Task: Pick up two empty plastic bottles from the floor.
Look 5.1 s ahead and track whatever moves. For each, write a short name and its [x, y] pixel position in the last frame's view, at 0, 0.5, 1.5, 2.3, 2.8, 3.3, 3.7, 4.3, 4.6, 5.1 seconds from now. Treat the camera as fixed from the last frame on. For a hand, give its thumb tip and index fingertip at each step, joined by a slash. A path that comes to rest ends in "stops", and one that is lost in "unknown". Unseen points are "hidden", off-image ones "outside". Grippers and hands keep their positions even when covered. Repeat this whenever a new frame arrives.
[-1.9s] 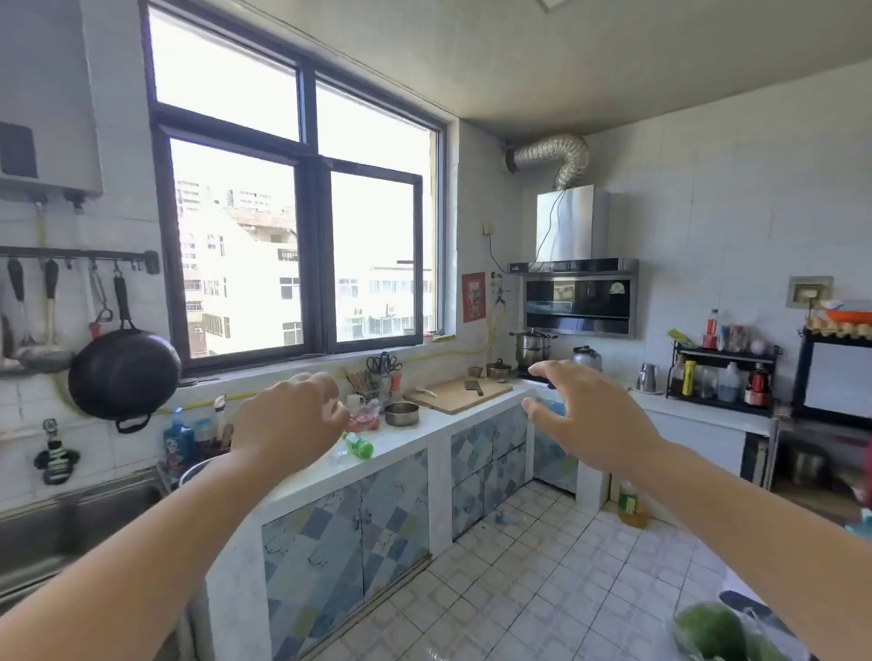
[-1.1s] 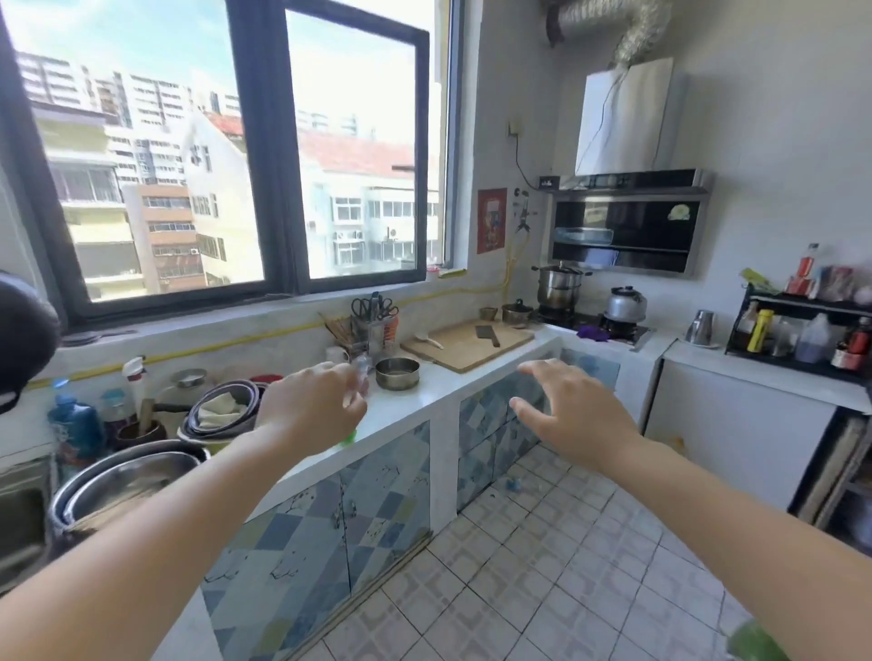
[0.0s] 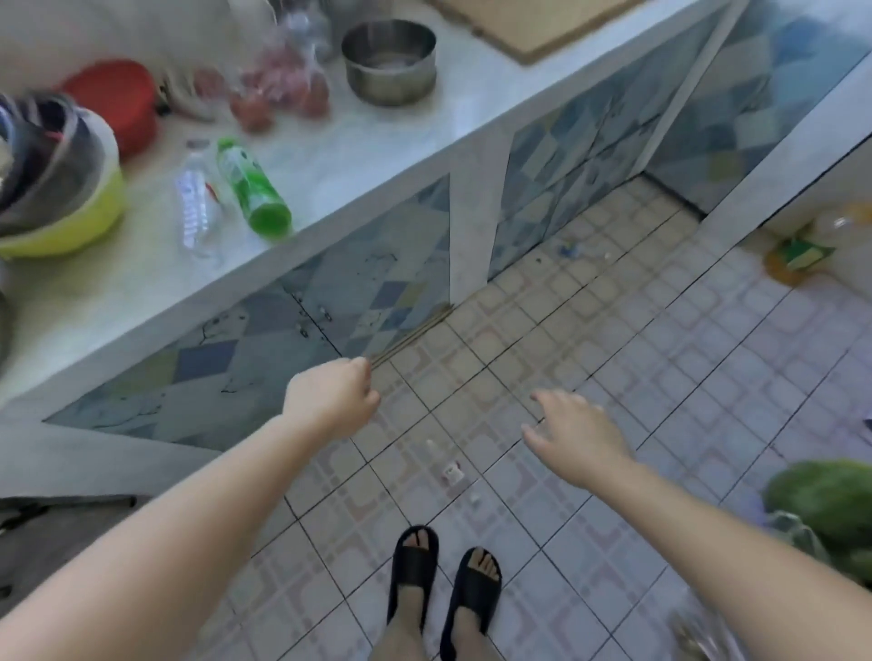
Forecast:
clear plastic bottle with red and white label: [450, 469] [450, 469] [462, 439] [506, 243] [602, 116] [612, 121] [602, 167] [578, 213] [611, 177] outside
clear plastic bottle with blue label: [572, 251] [572, 251] [572, 251] [572, 251] [572, 251] [572, 251] [572, 251] [578, 244] [633, 207] [789, 4]
left hand: [369, 379]/[361, 378] [396, 434]/[389, 445] [447, 445]/[447, 410] [537, 243]/[494, 255] [630, 108]/[584, 142] [629, 115]/[601, 136] [611, 169]/[599, 173] [585, 213]/[574, 218] [621, 171]/[604, 188] outside
right hand: [521, 419]/[533, 394] [465, 475]/[477, 464] [479, 459]/[478, 433] [576, 234]/[602, 191] [691, 135]/[707, 121] [655, 157]/[666, 160] [611, 199]/[613, 215] [580, 234]/[579, 250] [629, 202]/[637, 204] outside/[775, 23]

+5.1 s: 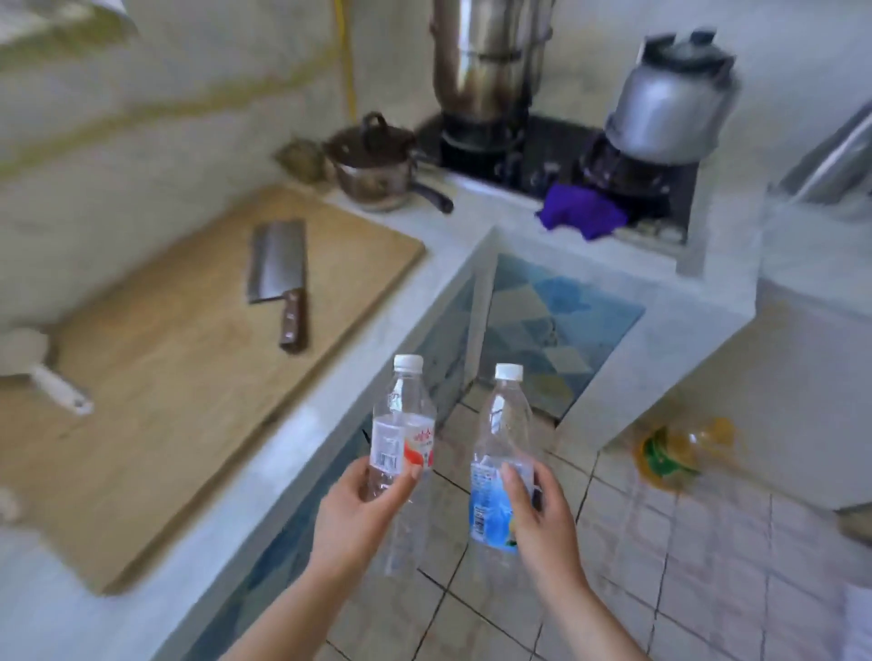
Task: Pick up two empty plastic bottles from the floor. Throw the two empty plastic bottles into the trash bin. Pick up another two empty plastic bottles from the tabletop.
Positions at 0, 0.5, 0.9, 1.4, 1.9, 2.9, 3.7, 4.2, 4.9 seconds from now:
clear plastic bottle with red and white label: [402, 457] outside hidden hidden hidden hidden hidden hidden hidden
clear plastic bottle with blue label: [501, 477] outside hidden hidden hidden hidden hidden hidden hidden
right hand: [503, 473]/[500, 465] outside unknown

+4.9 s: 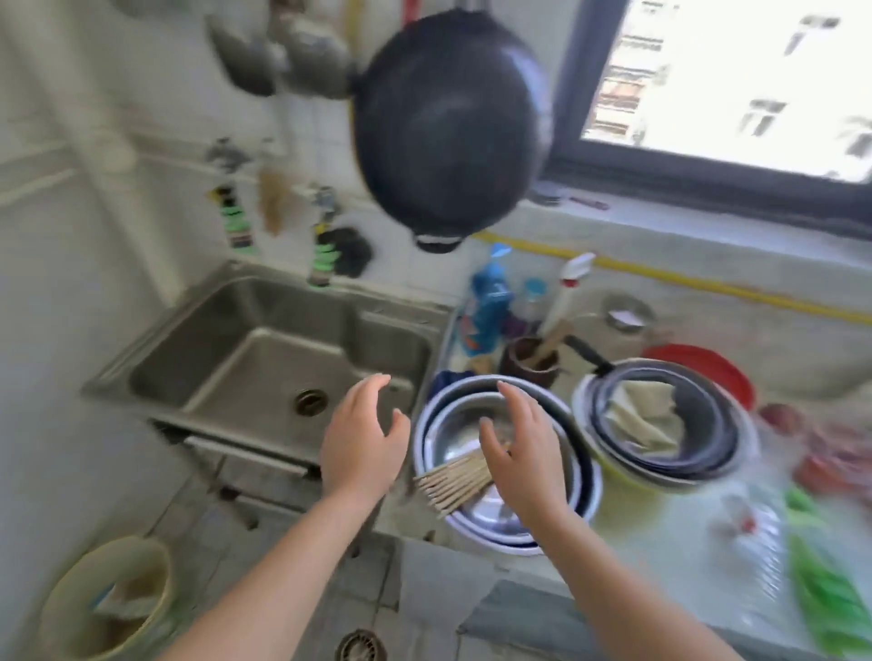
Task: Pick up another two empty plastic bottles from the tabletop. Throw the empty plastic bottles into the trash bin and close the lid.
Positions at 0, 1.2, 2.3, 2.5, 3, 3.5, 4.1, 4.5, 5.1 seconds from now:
clear plastic bottle with red and white label: [756, 548] [822, 526] outside outside outside outside outside outside outside
green plastic bottle: [826, 579] [815, 564] [321, 580] outside outside outside outside outside outside
left hand: [395, 409]/[386, 377] [834, 579]/[761, 518] outside outside outside outside outside outside outside
right hand: [483, 419]/[499, 385] [836, 576]/[870, 569] outside/[346, 612] outside outside outside outside outside outside

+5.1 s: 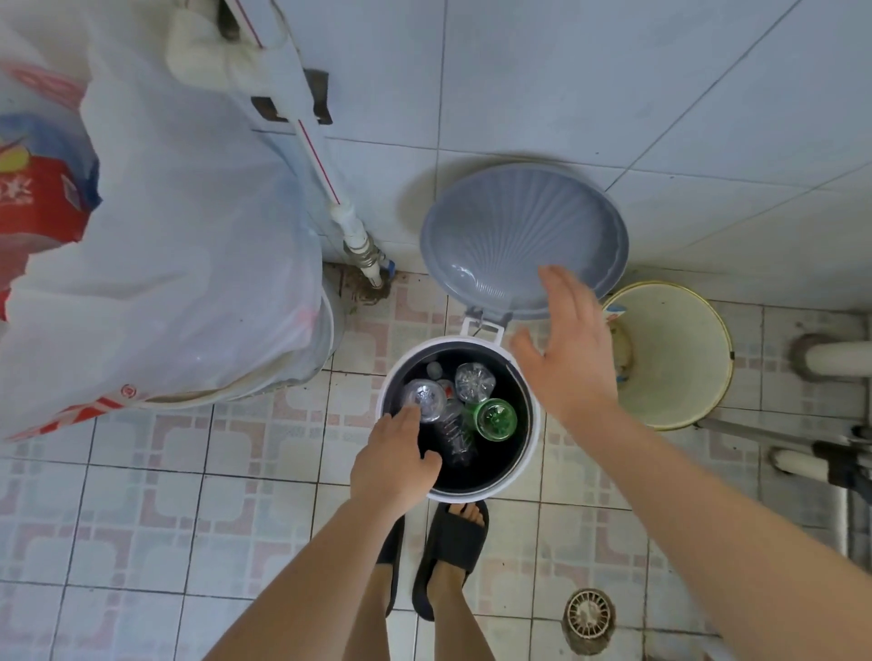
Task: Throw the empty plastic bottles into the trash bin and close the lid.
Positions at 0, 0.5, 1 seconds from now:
gray trash bin lid: [523, 241] [519, 241] [500, 297]
left hand: [430, 450]/[417, 400] [415, 414]/[407, 374] [366, 470]/[341, 422]
right hand: [521, 325]/[542, 267] [553, 259]/[588, 183] [528, 370]/[560, 301]

